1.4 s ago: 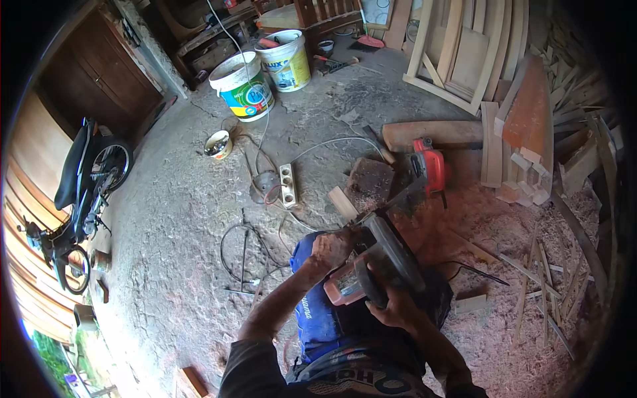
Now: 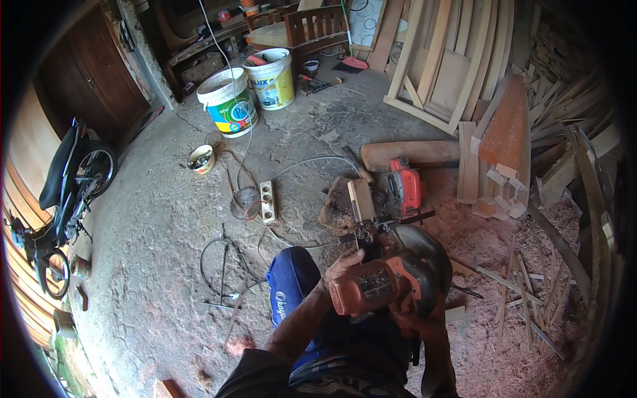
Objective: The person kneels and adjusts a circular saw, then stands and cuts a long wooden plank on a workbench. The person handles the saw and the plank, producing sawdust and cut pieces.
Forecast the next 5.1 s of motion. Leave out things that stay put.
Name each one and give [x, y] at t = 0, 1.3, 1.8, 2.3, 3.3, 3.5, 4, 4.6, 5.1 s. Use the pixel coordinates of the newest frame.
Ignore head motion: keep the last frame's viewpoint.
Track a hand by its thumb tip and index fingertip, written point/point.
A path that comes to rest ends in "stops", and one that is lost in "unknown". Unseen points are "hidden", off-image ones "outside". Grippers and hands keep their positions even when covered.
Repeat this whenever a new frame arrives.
circular saw: [396, 274] [408, 243] [389, 229] [375, 248] [358, 259] [360, 263] [353, 258] [334, 258] [347, 252]
wooden saw guide with metal rod: [364, 211] [193, 299] [218, 323] stops
square wooden block: [340, 202] [340, 202] [340, 202] [340, 202] [340, 202] [340, 202] [340, 202] [344, 192] [361, 226]
left hand: [363, 252]/[376, 247] [188, 293]/[193, 296] [209, 317]/[215, 312] [237, 269]/[232, 261] [318, 248]/[319, 253] [344, 266]/[342, 262] [326, 279]/[325, 267] [314, 286]/[312, 280] [332, 276]/[332, 271]
right hand: [399, 316]/[419, 266] [402, 263]/[418, 225] [374, 266]/[353, 245] [352, 278]/[344, 264] [380, 278]/[377, 274] [374, 255]/[371, 246] [374, 239]/[369, 242] [357, 201]/[356, 201] [377, 241]/[381, 237]

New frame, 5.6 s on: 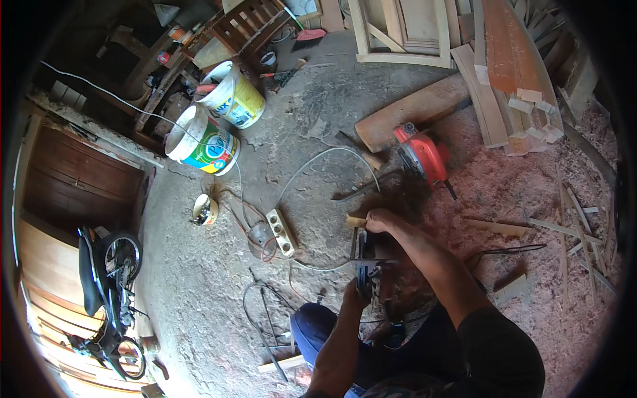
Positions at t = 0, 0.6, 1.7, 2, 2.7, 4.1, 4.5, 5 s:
circular saw: [372, 261] [370, 268] [379, 264] [382, 273] [375, 288] stops
square wooden block: [357, 221] [362, 237] [263, 220] stops
left hand: [357, 276]/[363, 275] [361, 283]/[363, 279] [375, 296]/[367, 287] [353, 281]/[353, 278] [337, 252]/[341, 247] stops
right hand: [372, 225]/[374, 227] [382, 251]/[384, 251] [406, 250]/[401, 250] [411, 268]/[407, 266] [415, 290]/[415, 284] [411, 311]/[411, 321] [405, 316]/[410, 314] [408, 315]/[411, 302]

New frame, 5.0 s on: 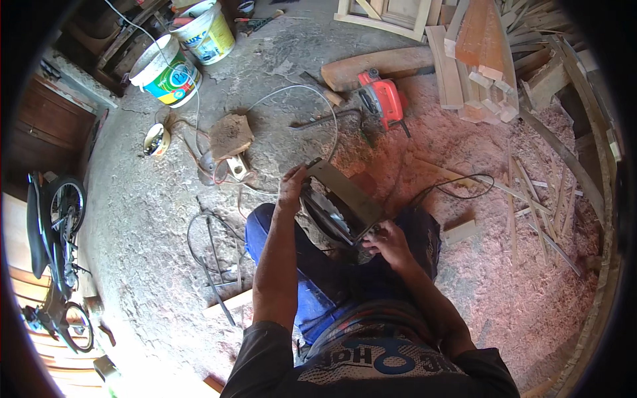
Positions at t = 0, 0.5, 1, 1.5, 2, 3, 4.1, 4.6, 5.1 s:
circular saw: [338, 203] [341, 212] [352, 224] [349, 221] [362, 209] [363, 222] stops
left hand: [303, 168]/[307, 164] [299, 174]/[306, 175] [314, 193]/[313, 200] [321, 190]/[315, 201] [322, 191]/[332, 195] [330, 196]/[335, 199] [349, 180]/[354, 179] [348, 176]/[349, 184] [348, 182]/[350, 185]
right hand: [370, 235]/[372, 224] [382, 202]/[377, 201] [395, 214]/[393, 223] [393, 215]/[393, 225] [403, 204]/[394, 208] [373, 172]/[375, 170] [372, 184]/[367, 192] stops

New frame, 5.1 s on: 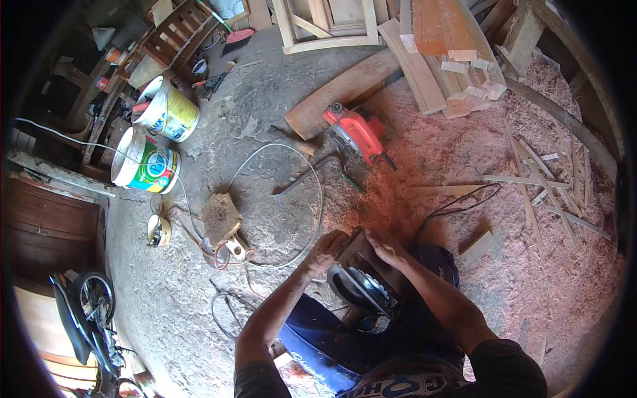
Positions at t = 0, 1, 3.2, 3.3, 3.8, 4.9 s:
circular saw: [365, 277] [384, 274] [407, 279] [407, 274] stops
left hand: [343, 240]/[347, 241] [370, 262]/[358, 247] [437, 333]/[436, 316] [437, 332]/[436, 316] [434, 327]/[432, 305] [431, 321]/[426, 302]
right hand: [366, 232]/[366, 239] [406, 238]/[395, 240] [462, 307]/[464, 299] [459, 300]/[464, 294] [458, 296]/[456, 292] [458, 294]/[457, 293]

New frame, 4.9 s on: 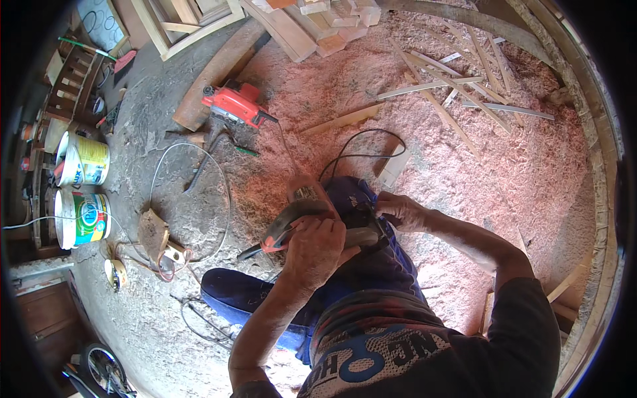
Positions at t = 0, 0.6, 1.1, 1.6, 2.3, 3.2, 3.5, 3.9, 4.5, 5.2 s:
circular saw: [311, 213] [307, 216] [294, 246] [251, 225] [243, 216] [250, 194] [244, 195] [246, 194] [236, 194] [238, 210]
left hand: [354, 253]/[336, 235] [349, 253]/[336, 233] [273, 228]/[263, 217] [202, 237]/[203, 226] [208, 223]/[227, 215] [255, 231]/[241, 221] [251, 232]/[243, 224] [212, 213]/[201, 208] [241, 209]/[236, 195] [217, 238]/[218, 231]
right hand: [382, 217]/[379, 216] [378, 216]/[374, 210] [346, 192]/[336, 191] [285, 198]/[273, 212] [283, 188]/[279, 191] [290, 181]/[286, 188] [283, 181]/[280, 186] [282, 176]/[284, 174] [271, 185]/[275, 175] [281, 190]/[281, 177]

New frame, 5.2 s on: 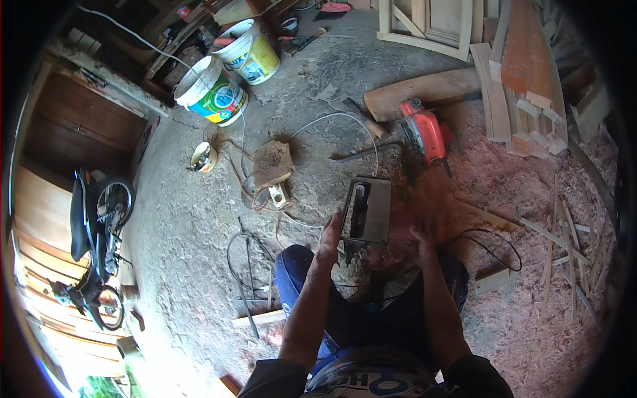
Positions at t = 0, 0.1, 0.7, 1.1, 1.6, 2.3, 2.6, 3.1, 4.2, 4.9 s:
circular saw: [368, 214] [371, 214] [387, 218] [390, 225] [394, 226] [404, 237] [404, 236] [410, 237] [404, 227] [409, 227]
left hand: [338, 220]/[339, 214] [341, 225]/[343, 217] [354, 236]/[358, 227] [361, 239]/[362, 230] [364, 228]/[371, 241] [371, 229]/[370, 235] [371, 229]/[369, 236] [374, 229]/[369, 235] [370, 224]/[370, 233] [371, 223]/[374, 229]
right hand: [412, 229]/[415, 217] [413, 228]/[415, 216] [423, 223]/[423, 220] [427, 222]/[421, 217] [426, 223]/[425, 220] [430, 239]/[428, 231] [430, 236]/[428, 237] [432, 236]/[429, 236] [424, 231]/[426, 236] [435, 231]/[433, 229]

